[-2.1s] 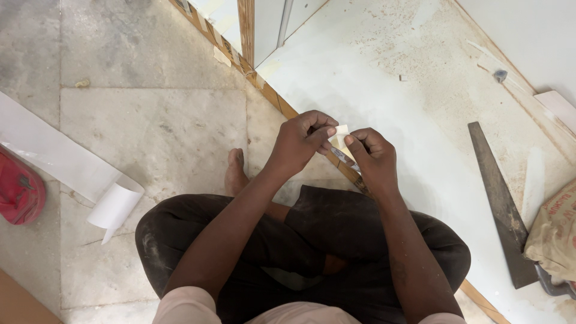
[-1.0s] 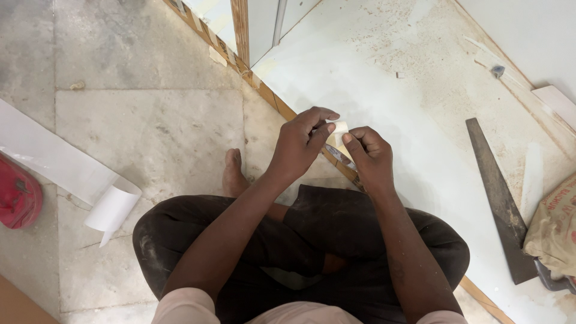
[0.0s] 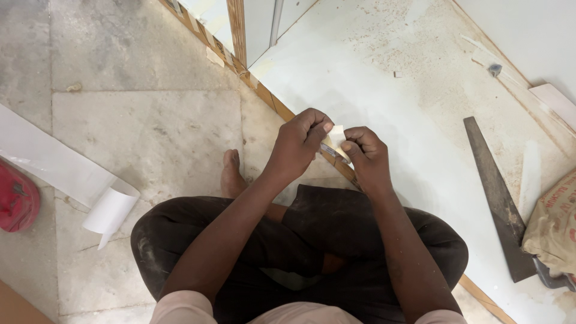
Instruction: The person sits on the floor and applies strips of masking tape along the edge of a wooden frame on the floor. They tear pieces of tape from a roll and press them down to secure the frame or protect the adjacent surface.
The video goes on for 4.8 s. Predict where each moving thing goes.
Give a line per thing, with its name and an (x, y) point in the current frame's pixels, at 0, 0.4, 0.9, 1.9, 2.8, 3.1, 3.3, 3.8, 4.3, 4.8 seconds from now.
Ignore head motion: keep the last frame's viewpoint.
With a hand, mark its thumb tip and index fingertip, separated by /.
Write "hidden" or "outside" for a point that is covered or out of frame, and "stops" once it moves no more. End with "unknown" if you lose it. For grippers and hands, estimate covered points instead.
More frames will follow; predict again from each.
masking tape roll: (338, 151) (345, 119) (352, 112) (370, 107) (358, 118) (354, 133) (344, 159) (357, 163) (345, 169) (345, 168)
small white tape-wrapped strip: (335, 131) (342, 139) (350, 154) (350, 150) (334, 136) (329, 132) (333, 129) (352, 137) (344, 133) (337, 132)
left hand: (330, 125)/(329, 130) (337, 135)/(333, 135) (347, 153)/(346, 149) (344, 153)/(341, 151) (336, 136)/(332, 129) (327, 121)/(323, 118) (326, 119)/(320, 115) (339, 132)/(344, 127) (333, 128)/(341, 118) (336, 130)/(342, 123)
right hand: (342, 141)/(341, 138) (344, 141)/(350, 124) (366, 130)/(356, 126) (358, 134)/(362, 126) (345, 148)/(347, 135) (340, 154)/(340, 146) (350, 150)/(342, 147) (347, 145)/(347, 135) (345, 148)/(343, 140) (342, 147)/(337, 139)

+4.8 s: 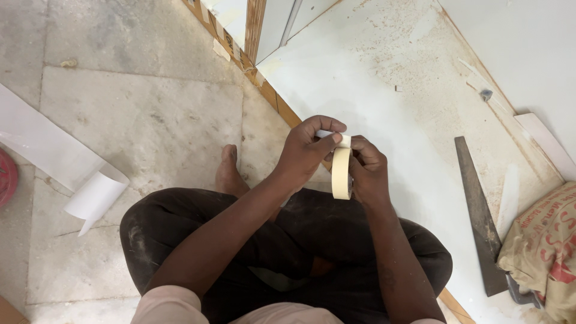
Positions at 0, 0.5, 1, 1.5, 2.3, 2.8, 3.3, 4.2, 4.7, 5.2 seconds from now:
masking tape roll: (342, 174) (357, 175) (354, 174) (360, 172) (360, 172) (360, 176) (364, 172) (365, 172) (367, 177) (359, 173)
small white tape-wrapped strip: (338, 139) (345, 136) (347, 137) (348, 138) (351, 140) (354, 144) (363, 142) stops
left hand: (338, 136)/(343, 130) (331, 140)/(338, 129) (335, 140)/(331, 139) (337, 138)/(336, 142) (341, 142)/(340, 138) (342, 140)/(340, 139) (343, 149)/(346, 145) (347, 150)/(350, 139) (344, 143)/(344, 146) (341, 148)/(345, 143)
right hand: (341, 153)/(337, 145) (347, 156)/(347, 144) (347, 152)/(347, 142) (346, 153)/(348, 145) (346, 152)/(350, 146) (346, 152)/(357, 141) (355, 147)/(369, 146) (352, 144)/(375, 136) (350, 149)/(374, 138) (354, 144)/(377, 137)

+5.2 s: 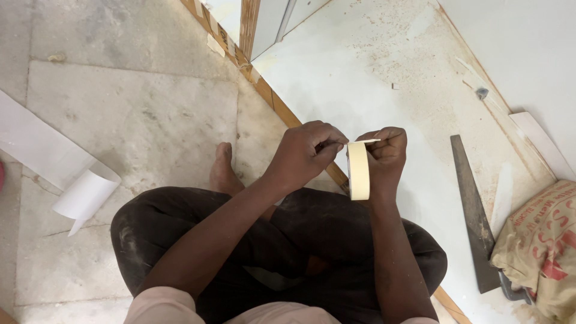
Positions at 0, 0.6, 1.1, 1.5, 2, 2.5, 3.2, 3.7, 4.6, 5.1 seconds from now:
masking tape roll: (358, 172) (343, 170) (352, 178) (359, 175) (351, 176) (359, 179) (342, 180) (339, 188) (356, 191) (350, 186)
small white tape-wrapped strip: (363, 141) (360, 141) (361, 145) (366, 146) (362, 145) (358, 144) (355, 148) (349, 152) (343, 155) (349, 154)
left hand: (340, 146)/(344, 142) (337, 141)/(339, 140) (337, 143)/(340, 143) (342, 147)/(344, 147) (338, 149)/(345, 141) (335, 144)/(338, 138) (340, 148)/(337, 153) (343, 158)/(335, 151) (343, 144)/(349, 153) (349, 148)/(352, 139)
right hand: (353, 142)/(377, 136) (347, 152)/(354, 148) (342, 151)/(356, 146) (350, 146)/(368, 141) (353, 147)/(375, 139) (339, 150)/(363, 143) (340, 154)/(372, 133) (335, 162)/(360, 129) (342, 169)/(339, 160) (343, 162)/(342, 153)

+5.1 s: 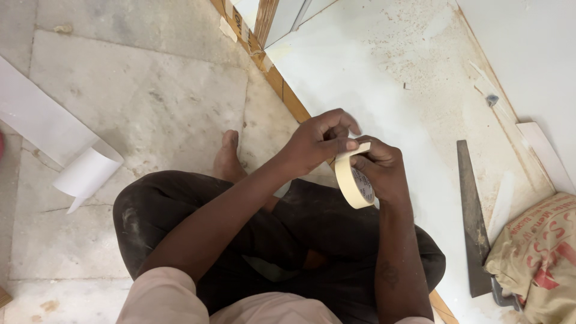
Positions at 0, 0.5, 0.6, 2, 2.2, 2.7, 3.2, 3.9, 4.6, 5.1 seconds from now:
masking tape roll: (355, 182) (354, 181) (354, 180) (352, 128) (348, 123) (340, 136) (324, 154) (369, 131) (365, 144) (384, 143)
small white tape-wrapped strip: (356, 149) (356, 148) (355, 148) (338, 117) (336, 111) (343, 119) (342, 119) (344, 124) (333, 116) (347, 128)
left hand: (356, 143)/(360, 134) (354, 141)/(352, 140) (352, 140)/(354, 140) (332, 107)/(336, 113) (328, 102)/(332, 109) (335, 108)/(339, 113) (338, 112)/(338, 110) (343, 116)/(342, 120) (331, 103)/(327, 104) (344, 120)/(346, 123)
right hand: (348, 157)/(348, 148) (347, 156)/(348, 148) (348, 155)/(350, 148) (418, 127)/(404, 134) (387, 138)/(397, 130) (339, 142)/(357, 117) (351, 144)/(348, 130) (405, 140)/(392, 124) (390, 153)/(387, 129) (422, 145)/(411, 134)

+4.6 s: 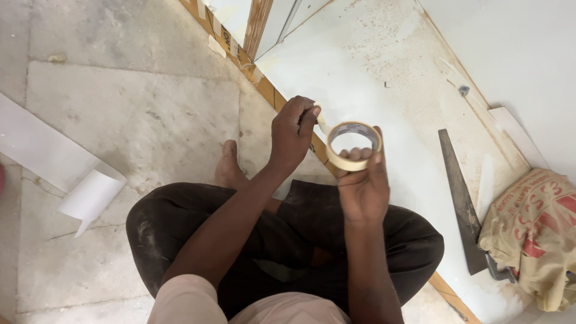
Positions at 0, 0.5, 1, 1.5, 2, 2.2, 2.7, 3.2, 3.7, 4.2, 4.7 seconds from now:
masking tape roll: (354, 146) (371, 143) (335, 153) (333, 172) (337, 179) (327, 184) (320, 186) (387, 129) (383, 122) (400, 125) (400, 125)
small white tape-wrapped strip: (321, 121) (336, 131) (338, 131) (346, 150) (347, 159) (349, 156) (343, 119) (313, 89) (314, 91) (317, 90) (317, 95)
left hand: (318, 108)/(314, 110) (332, 124)/(335, 127) (333, 144)/(337, 128) (340, 163)/(344, 147) (338, 171)/(347, 158) (341, 169)/(349, 155) (344, 136)/(345, 119) (319, 107)/(314, 87) (320, 105)/(314, 86) stops
right hand: (379, 153)/(375, 130) (409, 142)/(398, 133) (360, 150)/(355, 140) (335, 159)/(333, 147) (337, 166)/(332, 160) (339, 165)/(334, 157) (348, 161)/(341, 161) (432, 134)/(417, 128) (395, 126)/(396, 124) (341, 111)/(329, 111) (331, 115)/(328, 112)

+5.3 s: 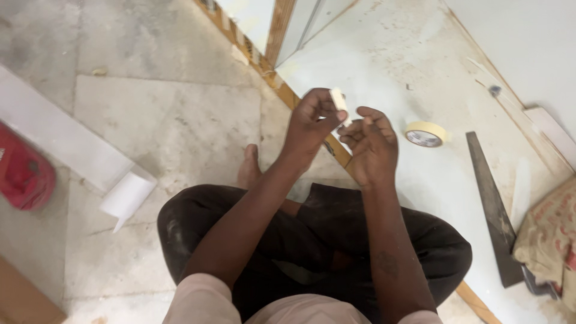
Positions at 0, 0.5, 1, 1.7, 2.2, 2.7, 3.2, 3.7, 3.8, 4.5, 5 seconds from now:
small white tape-wrapped strip: (340, 106) (292, 111) (251, 86) stops
left hand: (346, 112)/(339, 100) (286, 111)/(286, 107) (238, 86)/(236, 72) (243, 85)/(240, 80) (242, 84)/(240, 81) (244, 82)/(241, 77) (245, 81)/(241, 76) (244, 82)/(239, 73) (244, 82)/(240, 74) (245, 81)/(243, 79) (240, 86)/(242, 82)
right hand: (363, 119)/(358, 113) (293, 120)/(294, 120) (257, 96)/(261, 93) (258, 99)/(260, 96) (254, 100)/(254, 92) (255, 104)/(255, 90) stops

